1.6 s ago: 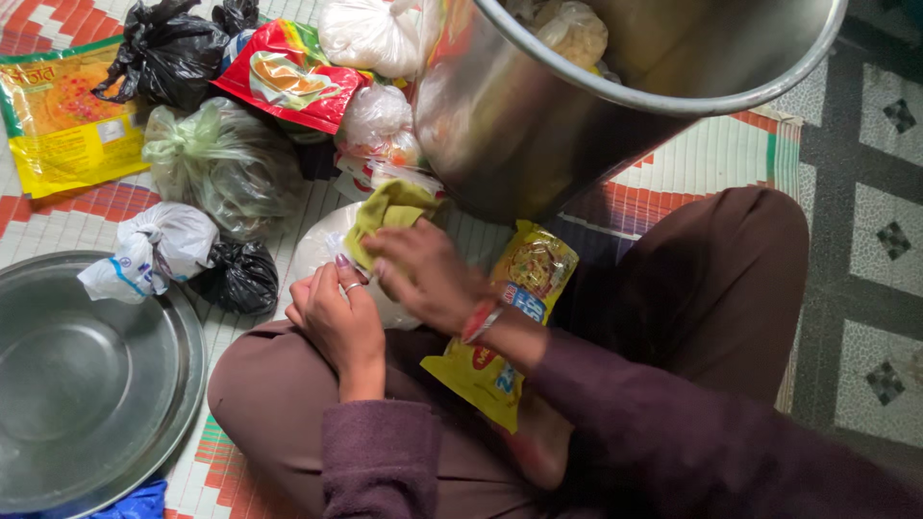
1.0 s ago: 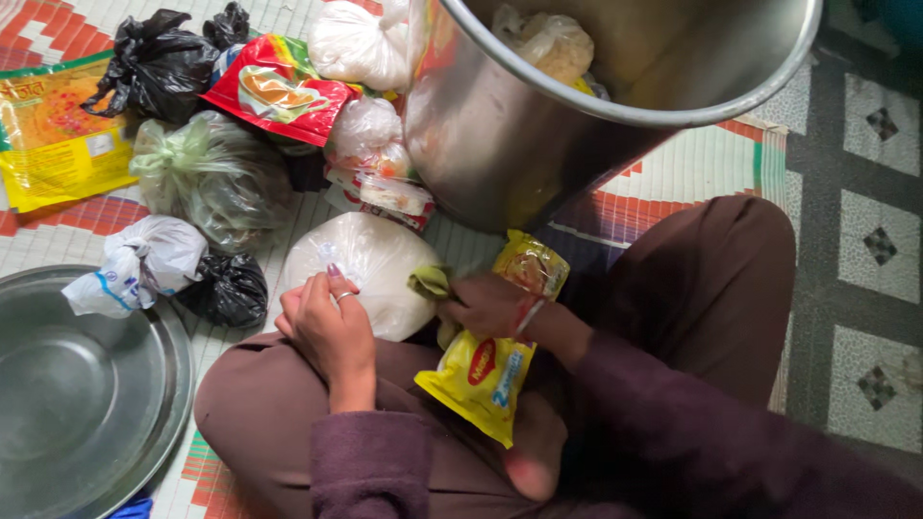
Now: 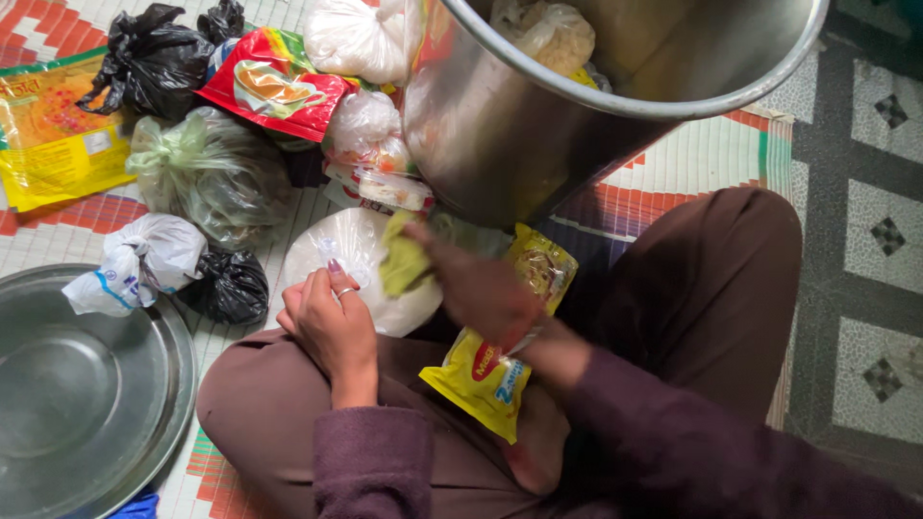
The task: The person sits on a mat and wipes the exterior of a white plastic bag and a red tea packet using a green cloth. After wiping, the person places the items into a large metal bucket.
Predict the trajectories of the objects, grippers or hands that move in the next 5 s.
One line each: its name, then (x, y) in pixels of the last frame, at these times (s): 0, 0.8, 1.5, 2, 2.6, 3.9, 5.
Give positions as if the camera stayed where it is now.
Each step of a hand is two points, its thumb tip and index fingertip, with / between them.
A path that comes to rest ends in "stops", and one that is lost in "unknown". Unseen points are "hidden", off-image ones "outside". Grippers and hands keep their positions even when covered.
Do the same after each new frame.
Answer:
white plastic bag of grains: (358, 268) (339, 273) (343, 281) (345, 278) (358, 281) (376, 288) (387, 276)
green cloth: (405, 255) (396, 269) (362, 253) (329, 282) (406, 275) (433, 334) (335, 273)
small clear plastic box: (394, 190) (365, 203) (382, 202) stops
left hand: (341, 269)/(351, 288) (354, 271)/(362, 288) (411, 316)/(412, 327) (419, 335)/(413, 315) (418, 314)/(417, 326) (404, 315)/(402, 335) (428, 339)/(409, 339)
right hand: (451, 283)/(424, 237) (410, 288)/(396, 261) (378, 263)/(362, 248) (338, 288)/(318, 292) (423, 276)/(393, 272) (448, 322)/(441, 316) (326, 314)/(286, 317)

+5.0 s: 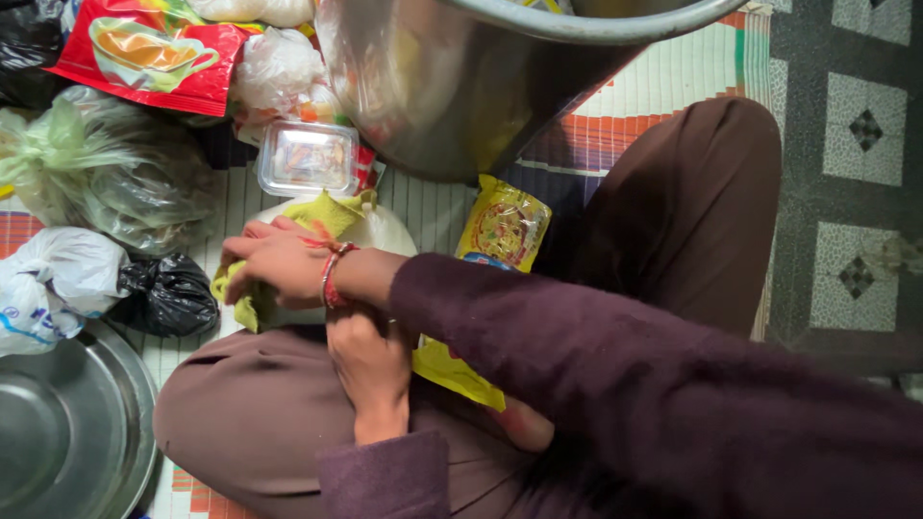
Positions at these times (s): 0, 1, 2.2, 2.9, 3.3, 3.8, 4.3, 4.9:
white plastic bag of grains: (339, 248) (314, 267) (342, 249) (391, 205) (390, 262) (378, 264) (392, 241) (370, 238)
green cloth: (281, 252) (377, 263) (455, 285) (465, 234) (449, 205) (361, 219) (406, 203) (444, 258)
left hand: (397, 309)/(377, 312) (394, 295)/(390, 309) (313, 222)/(323, 266) (376, 207)/(386, 272) (342, 273)/(353, 297) (310, 223)/(314, 249) (325, 126)/(327, 150) (271, 183)/(283, 185)
right hand: (281, 299)/(233, 310) (390, 245)/(375, 249) (433, 274)/(450, 271) (438, 203)/(461, 175) (432, 150)/(427, 167) (399, 237)/(360, 216) (432, 229)/(405, 201) (456, 272)/(445, 275)

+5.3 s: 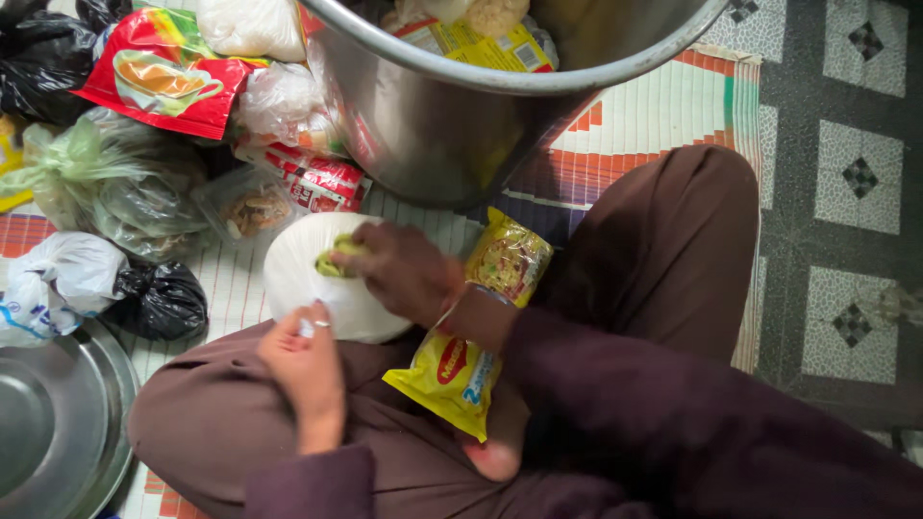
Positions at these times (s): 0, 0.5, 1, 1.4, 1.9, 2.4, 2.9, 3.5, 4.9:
green cloth: (337, 258) (330, 288) (388, 274) (365, 261) (369, 277) (381, 263) (379, 218) (412, 281) (371, 280)
left hand: (321, 305)/(325, 332) (396, 331)/(389, 326) (396, 327)/(388, 340) (393, 327)/(386, 333) (394, 324)/(387, 334) (395, 326)/(385, 340) (397, 322)/(388, 333) stops
right hand: (369, 278)/(339, 262) (357, 295)/(323, 291) (420, 294)/(388, 287) (402, 293)/(369, 269) (403, 297)/(377, 271) (399, 281)/(368, 264) (374, 238)/(361, 218) (432, 284)/(421, 266) (408, 284)/(379, 272)

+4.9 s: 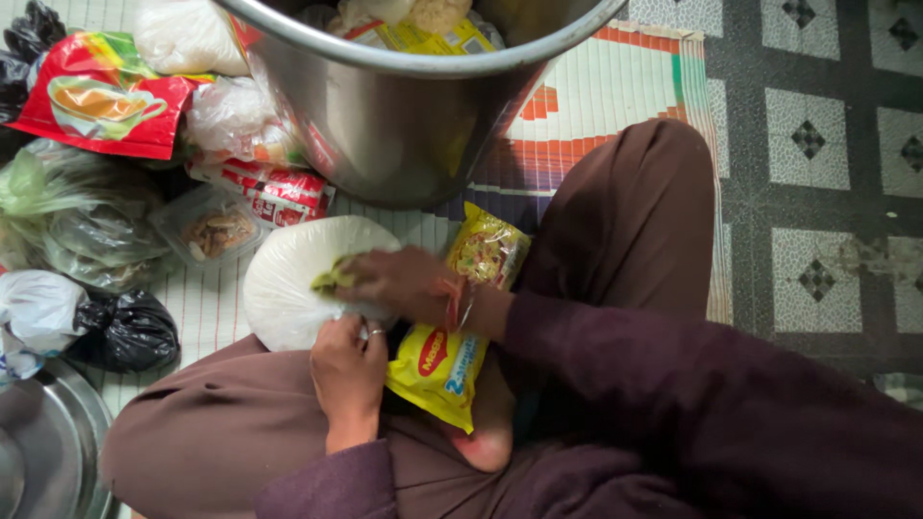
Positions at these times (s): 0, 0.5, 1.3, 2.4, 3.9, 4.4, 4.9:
white plastic bag of grains: (314, 280) (324, 279) (312, 282) (313, 286) (303, 291) (305, 294) (309, 301)
green cloth: (335, 278) (394, 227) (333, 268) (339, 219) (298, 241) (263, 256) (244, 272)
right hand: (373, 279)/(342, 269) (415, 246)/(411, 241) (366, 301)/(328, 288) (362, 253)/(339, 219) (343, 281)/(298, 257) (317, 282)/(269, 273) (290, 287)/(244, 300)

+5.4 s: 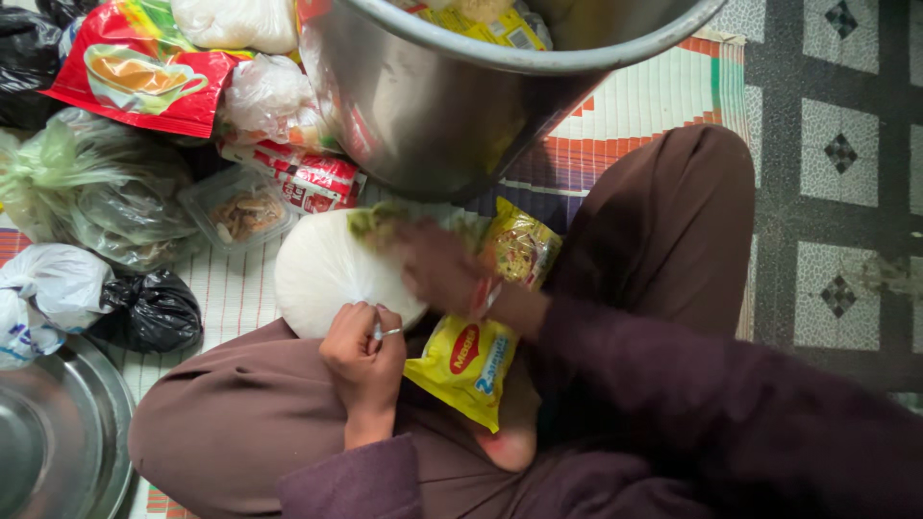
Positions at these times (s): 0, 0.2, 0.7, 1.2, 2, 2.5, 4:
white plastic bag of grains: (343, 272) (349, 276) (355, 258) (331, 266) (354, 266) (360, 263) (359, 258)
green cloth: (375, 223) (399, 275) (457, 283) (435, 278) (397, 248) (420, 221) (438, 202)
left hand: (381, 308)/(367, 339) (392, 314)/(376, 338) (392, 296)/(386, 296) (374, 265)/(371, 265) (308, 253)/(322, 283) (287, 256)/(304, 304) (323, 276)/(344, 321)
right hand: (408, 273)/(374, 238) (400, 328)/(373, 285) (386, 280)/(373, 263) (406, 317)/(385, 285) (400, 281)/(372, 253) (429, 261)/(399, 249) (416, 237)/(395, 193)

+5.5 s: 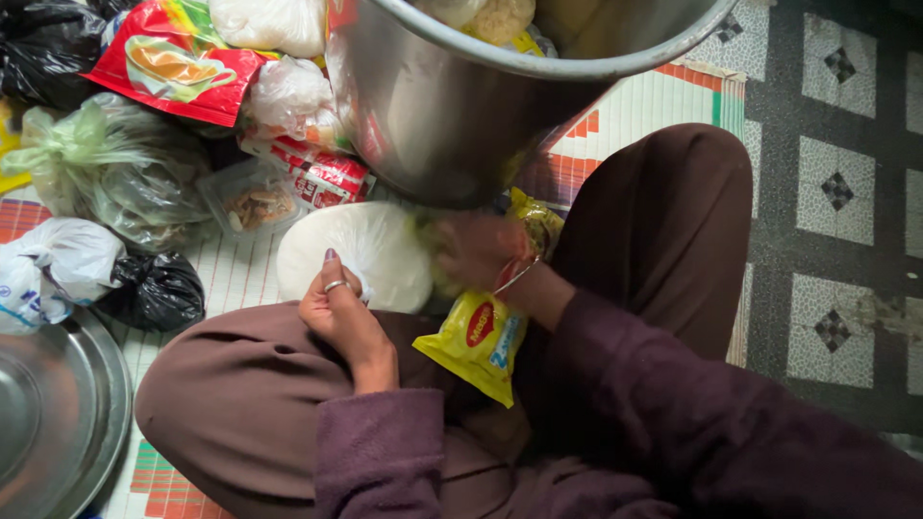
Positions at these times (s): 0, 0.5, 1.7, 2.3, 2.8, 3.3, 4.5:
white plastic bag of grains: (353, 258) (333, 254) (310, 258) (360, 298) (402, 336) (420, 292) (454, 288)
green cloth: (428, 234) (452, 238) (452, 238) (452, 238) hidden hidden hidden
left hand: (329, 259)/(347, 301) (327, 269)/(353, 292) (405, 261)/(412, 298) (493, 291)/(480, 320) (289, 257)/(356, 245) (353, 343)/(403, 300) (384, 372)/(442, 324)
right hand: (437, 259)/(445, 236) (352, 294)/(328, 252) (349, 261)/(326, 228) (436, 263)/(395, 267) (424, 290)/(404, 308) (455, 224)/(437, 256) (452, 208)/(449, 246)

